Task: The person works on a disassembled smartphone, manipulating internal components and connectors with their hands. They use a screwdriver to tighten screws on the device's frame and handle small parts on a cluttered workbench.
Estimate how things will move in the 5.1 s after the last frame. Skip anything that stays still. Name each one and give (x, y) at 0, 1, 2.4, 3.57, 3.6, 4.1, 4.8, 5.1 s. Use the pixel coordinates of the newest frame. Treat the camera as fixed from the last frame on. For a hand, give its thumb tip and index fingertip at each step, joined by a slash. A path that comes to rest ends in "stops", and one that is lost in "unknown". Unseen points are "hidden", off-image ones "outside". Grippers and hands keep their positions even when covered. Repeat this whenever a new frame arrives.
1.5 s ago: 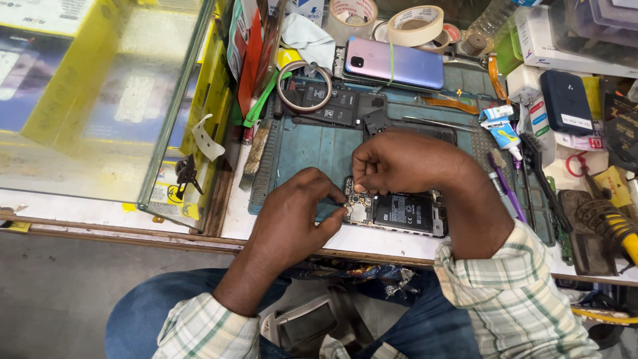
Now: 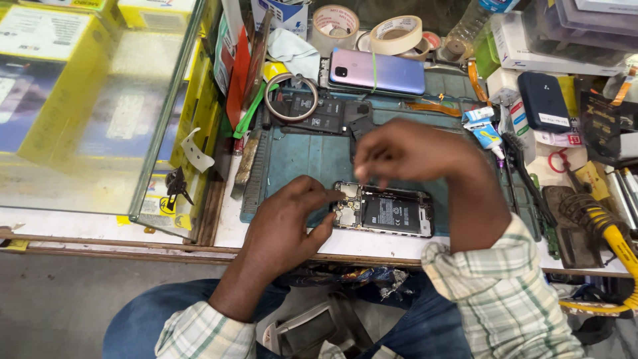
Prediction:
tiny phone component: hidden hidden (329, 188) (329, 195) (330, 195) (333, 204) stops
left hand: (332, 218)/(340, 197) (343, 222)/(346, 206) (324, 197)/(324, 180) (325, 197)/(322, 192) (324, 197)/(322, 192) (324, 211)/(322, 203) (323, 217)/(321, 211) (322, 215)/(321, 211)
right hand: (360, 173)/(363, 173) (403, 152)/(398, 139) (335, 187)/(335, 178) (338, 199)/(334, 193) (339, 201)/(335, 195) (340, 207)/(337, 199) stops

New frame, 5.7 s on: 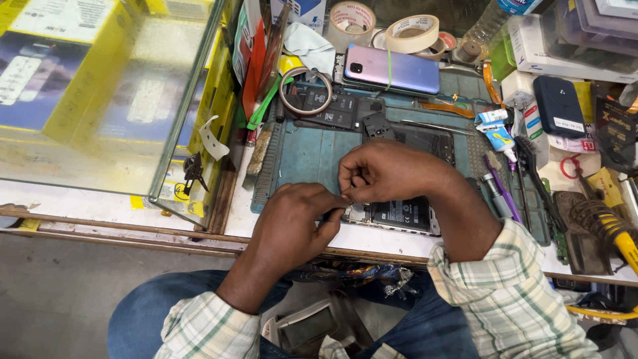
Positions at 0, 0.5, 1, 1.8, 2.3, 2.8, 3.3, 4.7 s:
opened smartphone with exposed battery: (391, 212) (391, 212) (391, 212) (391, 212) (391, 212) (391, 212) (391, 212) (394, 196)
left hand: (339, 216)/(342, 206) (338, 216)/(341, 208) (335, 212)/(339, 202) (337, 215)/(340, 206) (338, 211)/(342, 202) (338, 214)/(343, 204) (338, 213)/(347, 197) (365, 218)/(358, 129)
right hand: (351, 200)/(355, 192) (348, 193)/(350, 190) (352, 195)/(350, 191) (351, 190)/(349, 185) (351, 189)/(350, 183) (349, 187)/(350, 183) (355, 180)/(357, 177) (369, 167)/(366, 164)

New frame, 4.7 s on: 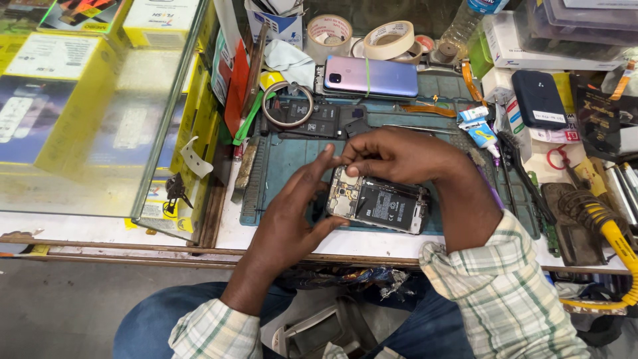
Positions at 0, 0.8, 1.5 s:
opened smartphone with exposed battery: (377, 201) (347, 193) (348, 194)
left hand: (348, 226)/(329, 141) (314, 182)/(316, 161) (322, 189)/(316, 161)
right hand: (349, 176)/(348, 173) (338, 168)/(321, 151) (343, 195)/(317, 151)

